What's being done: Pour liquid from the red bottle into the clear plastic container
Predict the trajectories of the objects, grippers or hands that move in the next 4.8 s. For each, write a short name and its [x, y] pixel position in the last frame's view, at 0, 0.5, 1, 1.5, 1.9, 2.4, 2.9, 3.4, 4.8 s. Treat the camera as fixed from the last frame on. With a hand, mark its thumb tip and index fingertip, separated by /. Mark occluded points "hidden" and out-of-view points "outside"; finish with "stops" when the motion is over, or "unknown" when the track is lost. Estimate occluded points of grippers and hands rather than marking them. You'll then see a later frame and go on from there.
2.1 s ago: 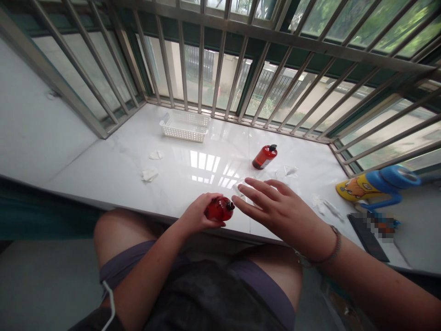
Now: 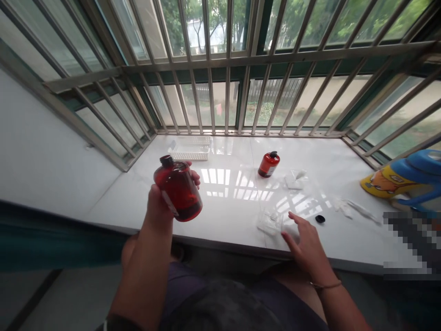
red bottle: [178, 190] [205, 195] [227, 217] [229, 219] [228, 221] [231, 222] [231, 221] [231, 221] [240, 206]
black bottle cap: [320, 219] [320, 219] [316, 214] [244, 219] [230, 218] [230, 218] [231, 217] [231, 217] [240, 202]
left hand: [150, 185]/[186, 165] [215, 205]/[205, 182] [236, 230]/[224, 205] [238, 232]/[228, 208] [235, 232]/[226, 210] [237, 229]/[233, 208] [239, 231]/[230, 207] [239, 231]/[230, 207] [250, 214]/[240, 195]
right hand: [282, 232]/[289, 215] [323, 225]/[332, 218] [312, 215]/[315, 212] [245, 226]/[237, 213] [235, 222]/[228, 213] [233, 223]/[234, 218] [237, 230]/[241, 215] [240, 229]/[244, 219] [265, 223]/[272, 205]

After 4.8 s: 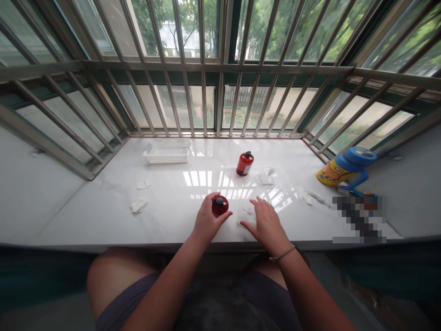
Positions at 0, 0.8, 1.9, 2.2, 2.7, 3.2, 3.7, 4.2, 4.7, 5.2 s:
red bottle: [220, 206] [249, 187] stops
clear square plastic container: [247, 219] [247, 219] [224, 223] [225, 226] [224, 224] [225, 224] [224, 223] [225, 223] [225, 223] [259, 210]
black bottle cap: [219, 201] [252, 178] stops
white pump top with tube: [318, 197] [306, 197] [249, 221] [237, 221] [227, 218] [227, 218] [228, 218] [229, 218] [228, 217] [265, 205]
left hand: [229, 212]/[219, 195] [261, 212]/[249, 195] [226, 231]/[225, 210] [229, 234]/[228, 213] [228, 233]/[227, 212] [228, 234]/[226, 212] [228, 233]/[226, 213] [230, 232]/[226, 213] [229, 232]/[226, 213] [228, 228]/[222, 209]
right hand: [243, 219]/[249, 202] [303, 200]/[303, 196] [249, 226]/[247, 220] [238, 225]/[233, 219] [229, 228]/[237, 200] [230, 232]/[240, 208] [233, 229]/[241, 210] [232, 225]/[240, 208] [228, 220]/[236, 221] [264, 207]/[272, 207]

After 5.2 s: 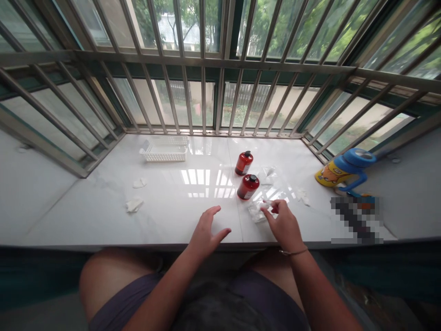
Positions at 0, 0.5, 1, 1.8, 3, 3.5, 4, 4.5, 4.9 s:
red bottle: [248, 188] [248, 188] [248, 188] [248, 188] [248, 188] [248, 188] [247, 185] [245, 168] [246, 170]
red bottle: [244, 164] [244, 164] [243, 163] [195, 206] [195, 212] stops
clear square plastic container: [259, 211] [280, 194] [277, 192] stops
clear square plastic container: [267, 176] [267, 176] [267, 176] [267, 176] [269, 151] [225, 223] [227, 216] stops
black bottle cap: [252, 178] [252, 178] [252, 178] [252, 178] [252, 178] [252, 178] [252, 177] [249, 161] [250, 161]
black bottle cap: [247, 154] [247, 154] [248, 153] hidden [192, 211] stops
white pump top with tube: [265, 206] [282, 188] stops
left hand: [227, 229]/[220, 209] [228, 208]/[228, 198] [218, 227]/[219, 220] [201, 220]/[184, 201] [204, 207]/[195, 193] stops
right hand: [263, 208]/[271, 208] [283, 183]/[292, 185] [245, 155]/[245, 149] [196, 204]/[191, 201] [272, 147]/[272, 143] [226, 217]/[224, 216] [247, 199]/[244, 181] [240, 178]/[242, 162] [272, 209]/[276, 194]

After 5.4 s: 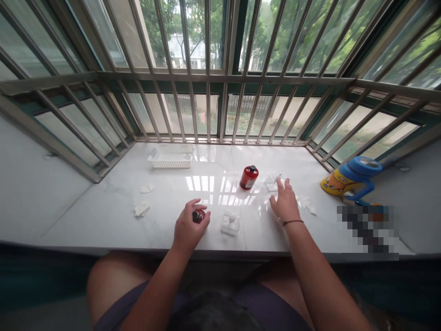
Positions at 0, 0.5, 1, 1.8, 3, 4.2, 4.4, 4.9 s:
clear square plastic container: [231, 222] [230, 224] [240, 222] [239, 220] [237, 216] [237, 216] [238, 216] [233, 246]
black bottle cap: [196, 216] [198, 217] [193, 213] [194, 211] [192, 208] [303, 210] stops
left hand: [207, 213]/[200, 202] [207, 213]/[200, 202] [203, 209]/[201, 202] [207, 214]/[196, 201] [197, 212]/[193, 201] [233, 244]/[235, 237] [232, 244]/[233, 229] [238, 260]/[234, 231]
right hand: [272, 196]/[277, 180] [226, 225]/[228, 214] [240, 217]/[243, 213] [239, 216]/[242, 213] [189, 213]/[187, 207] [271, 214]/[271, 208] [241, 217]/[243, 204] [228, 249]/[231, 235]

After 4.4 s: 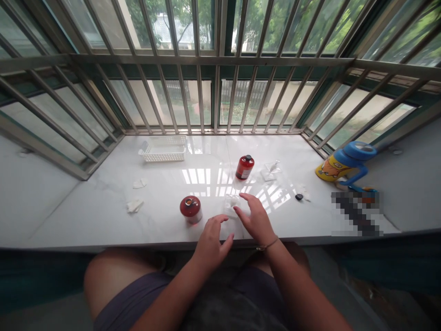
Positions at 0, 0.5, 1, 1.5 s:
clear square plastic container: [233, 206] [229, 236] [228, 255] [217, 240]
left hand: [228, 234]/[229, 219] [235, 248]/[229, 221] [241, 288]/[227, 225] [230, 255]/[213, 228]
right hand: [236, 207]/[238, 194] [224, 240]/[227, 226] [241, 234]/[242, 222] [234, 238]/[231, 227]

